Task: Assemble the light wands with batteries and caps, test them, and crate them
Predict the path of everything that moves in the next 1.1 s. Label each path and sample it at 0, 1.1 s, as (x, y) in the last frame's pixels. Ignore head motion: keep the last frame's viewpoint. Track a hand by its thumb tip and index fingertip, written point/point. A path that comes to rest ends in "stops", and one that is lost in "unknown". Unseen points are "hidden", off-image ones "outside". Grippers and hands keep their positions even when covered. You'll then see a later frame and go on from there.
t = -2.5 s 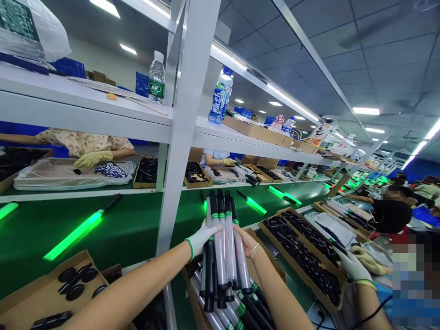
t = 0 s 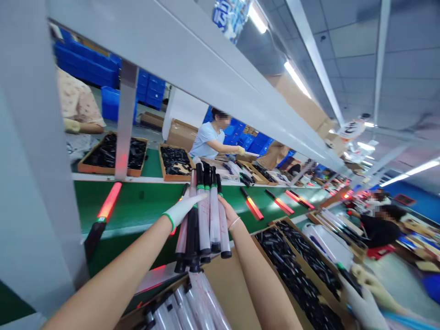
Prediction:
bundle of light wands: (203, 215) (229, 233)
left hand: (209, 194)/(204, 185) (237, 209)/(227, 201)
right hand: (216, 197)/(209, 200) (238, 211)/(230, 217)

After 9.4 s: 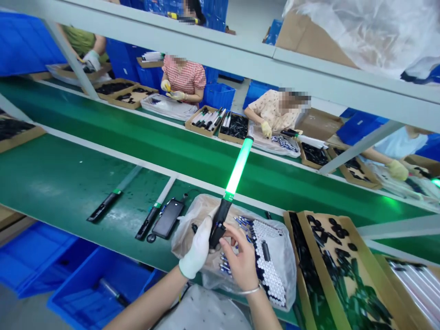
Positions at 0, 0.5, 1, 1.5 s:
light wand with black handle: (230, 193) (214, 180) (209, 161) (217, 162)
left hand: (210, 223)/(215, 213) (211, 198)/(209, 192) (207, 171)/(203, 168) (144, 214)/(143, 209)
right hand: (224, 239)/(223, 225) (234, 225)/(236, 214) unknown

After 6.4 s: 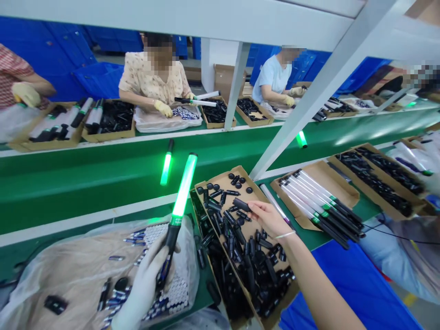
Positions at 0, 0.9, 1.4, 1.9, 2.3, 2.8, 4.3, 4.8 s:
light wand with black handle: hidden (87, 268) outside hidden outside outside (111, 198) (113, 199)
black battery cover: (241, 204) hidden hidden hidden hidden outside hidden hidden

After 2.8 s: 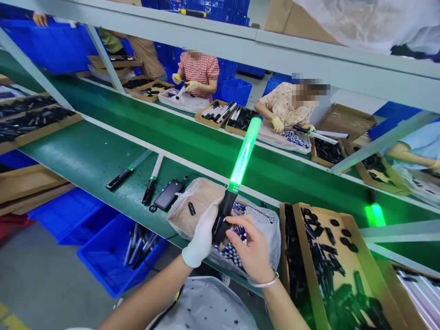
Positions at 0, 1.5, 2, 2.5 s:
light wand with black handle: (233, 187) (230, 165) (235, 166) (240, 167)
left hand: (215, 206)/(224, 197) (146, 181)/(150, 181) (119, 187)/(120, 183) (149, 196)/(148, 191)
right hand: (228, 230)/(224, 221) (224, 166)/(228, 167) unknown

